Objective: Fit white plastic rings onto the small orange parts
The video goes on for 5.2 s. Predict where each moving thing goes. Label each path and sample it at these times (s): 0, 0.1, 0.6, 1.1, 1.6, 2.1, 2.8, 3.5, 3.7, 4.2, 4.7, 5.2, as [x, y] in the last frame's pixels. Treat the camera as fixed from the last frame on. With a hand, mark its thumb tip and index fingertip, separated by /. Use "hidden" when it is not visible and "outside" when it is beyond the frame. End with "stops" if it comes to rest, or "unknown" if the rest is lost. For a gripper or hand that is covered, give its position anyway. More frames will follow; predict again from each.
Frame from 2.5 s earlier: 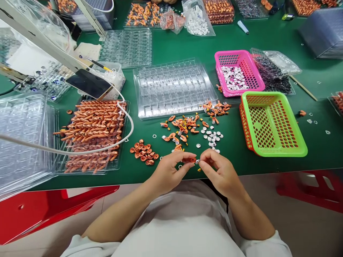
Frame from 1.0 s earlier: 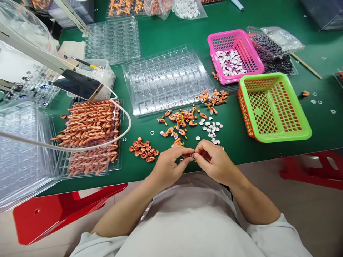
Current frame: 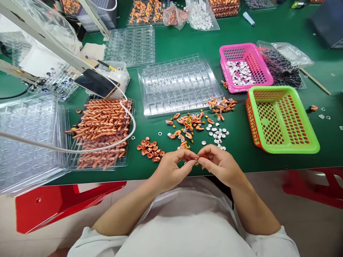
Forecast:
small orange plastic part: [197, 162] [200, 165] [204, 167] [204, 167] [204, 168] [208, 169] [206, 164] [204, 164] [201, 168] [201, 168] [200, 163] [204, 159]
left hand: [194, 161]/[198, 159] [194, 162]/[197, 161] [196, 167]/[202, 167] [194, 165]/[202, 164] [196, 165]/[201, 165] [205, 167]/[206, 165] [205, 163]/[207, 162] [198, 162]/[201, 161] [199, 167]/[203, 161] [202, 171]/[204, 168] [202, 166]/[205, 165] [201, 161]/[206, 158]
right hand: [199, 159]/[199, 159] [201, 159]/[200, 157] [202, 158]/[202, 157] [202, 158]/[203, 159] [205, 162]/[203, 160] [210, 160]/[207, 158] [211, 163]/[207, 159] [208, 164]/[205, 158] [204, 167]/[205, 160] [206, 169]/[203, 159] [206, 165]/[201, 162] [208, 159]/[205, 156]

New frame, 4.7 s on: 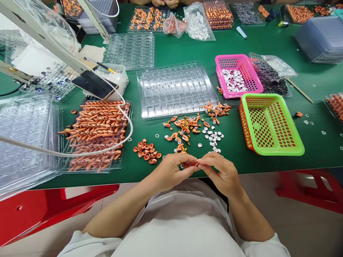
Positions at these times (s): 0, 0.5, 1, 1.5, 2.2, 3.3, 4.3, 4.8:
small orange plastic part: [197, 164] [200, 161] [202, 159] [200, 159] [201, 158] [197, 165] [197, 164] [195, 159]
left hand: [198, 167]/[201, 166] [198, 162]/[202, 159] [202, 160]/[202, 155] [201, 158]/[202, 155] [200, 161]/[204, 154] [196, 164]/[201, 162] [197, 164]/[201, 162] [195, 158]/[197, 157]
right hand: [202, 166]/[197, 163] [204, 161]/[201, 158] [206, 164]/[203, 161] [205, 166]/[203, 164] [205, 162]/[202, 161] [200, 164]/[202, 167] [200, 164]/[203, 166] [201, 166]/[202, 163]

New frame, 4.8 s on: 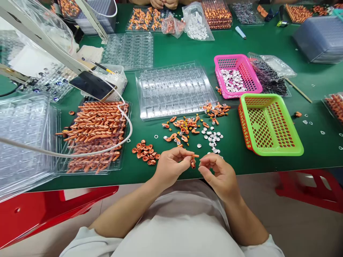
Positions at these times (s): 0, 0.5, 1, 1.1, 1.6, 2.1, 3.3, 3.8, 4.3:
small orange plastic part: [193, 160] [197, 159] [200, 158] [199, 159] [197, 159] [198, 160] [201, 167] [204, 169] [205, 169]
left hand: [193, 159]/[196, 158] [193, 160]/[200, 159] [196, 160]/[200, 157] [197, 160]/[201, 157] [195, 160]/[199, 158] [195, 161]/[199, 159] [200, 168]/[201, 167] [201, 170]/[207, 171] [200, 171]/[207, 169]
right hand: [200, 167]/[201, 164] [197, 167]/[198, 164] [200, 165]/[201, 163] [200, 165]/[201, 163] [199, 165]/[199, 161] [200, 165]/[199, 161] [204, 169]/[201, 165] [208, 171]/[204, 166] [208, 170]/[205, 166]

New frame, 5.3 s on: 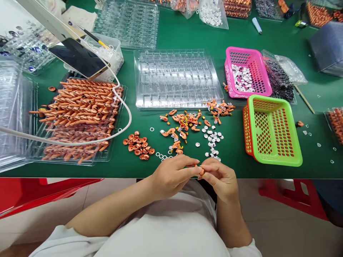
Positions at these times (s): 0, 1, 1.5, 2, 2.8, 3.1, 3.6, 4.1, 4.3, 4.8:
right hand: [203, 175]/[204, 170] [202, 174]/[202, 169] [201, 174]/[199, 169] [202, 173]/[197, 169] [200, 175]/[199, 171] stops

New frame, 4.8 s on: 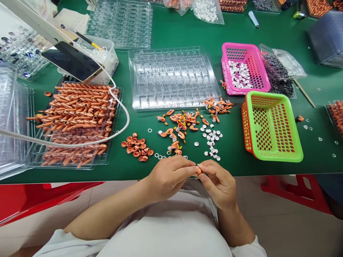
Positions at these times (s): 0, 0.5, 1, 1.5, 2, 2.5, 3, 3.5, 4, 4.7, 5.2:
small orange plastic part: [199, 171] [198, 171] [198, 171] [198, 171] [196, 169] [195, 169] [196, 163] stops
left hand: [190, 172]/[201, 172] [189, 175]/[202, 172] [188, 176]/[203, 173] [191, 170]/[199, 169] [194, 171]/[197, 168] [196, 171]/[196, 168] [195, 166]/[195, 163] [194, 168]/[195, 165] [191, 165]/[195, 164] [190, 165]/[194, 168] [193, 165]/[193, 163]
right hand: [201, 176]/[199, 169] [200, 176]/[199, 171] [200, 177]/[197, 172] [199, 175]/[198, 168] [198, 175]/[199, 168] [198, 175]/[197, 169] [198, 171]/[199, 166] [197, 171]/[197, 166] [198, 166]/[196, 166] [196, 165]/[194, 168] [198, 164]/[197, 165]

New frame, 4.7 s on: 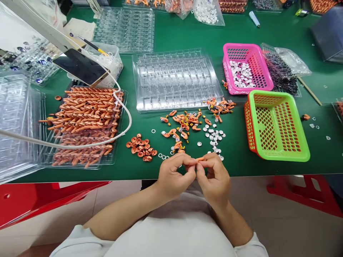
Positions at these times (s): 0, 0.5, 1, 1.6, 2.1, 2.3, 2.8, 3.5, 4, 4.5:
small orange plastic part: [198, 161] [199, 162] [198, 164] [198, 165] [196, 167] [195, 170] [197, 166] stops
left hand: [194, 165]/[198, 167] [197, 164]/[197, 162] [201, 163]/[199, 161] [199, 163]/[199, 160] [197, 166]/[196, 163] [196, 169]/[195, 166] [198, 166]/[200, 161] [196, 167]/[200, 165] [200, 167]/[202, 163] [198, 170]/[200, 161]
right hand: [199, 165]/[198, 168] [202, 163]/[201, 164] [203, 164]/[201, 162] [203, 166]/[202, 164] [200, 170]/[200, 166] [200, 174]/[199, 170] [202, 169]/[201, 166] [200, 169]/[199, 168] [202, 165]/[202, 166] [199, 168]/[200, 165]

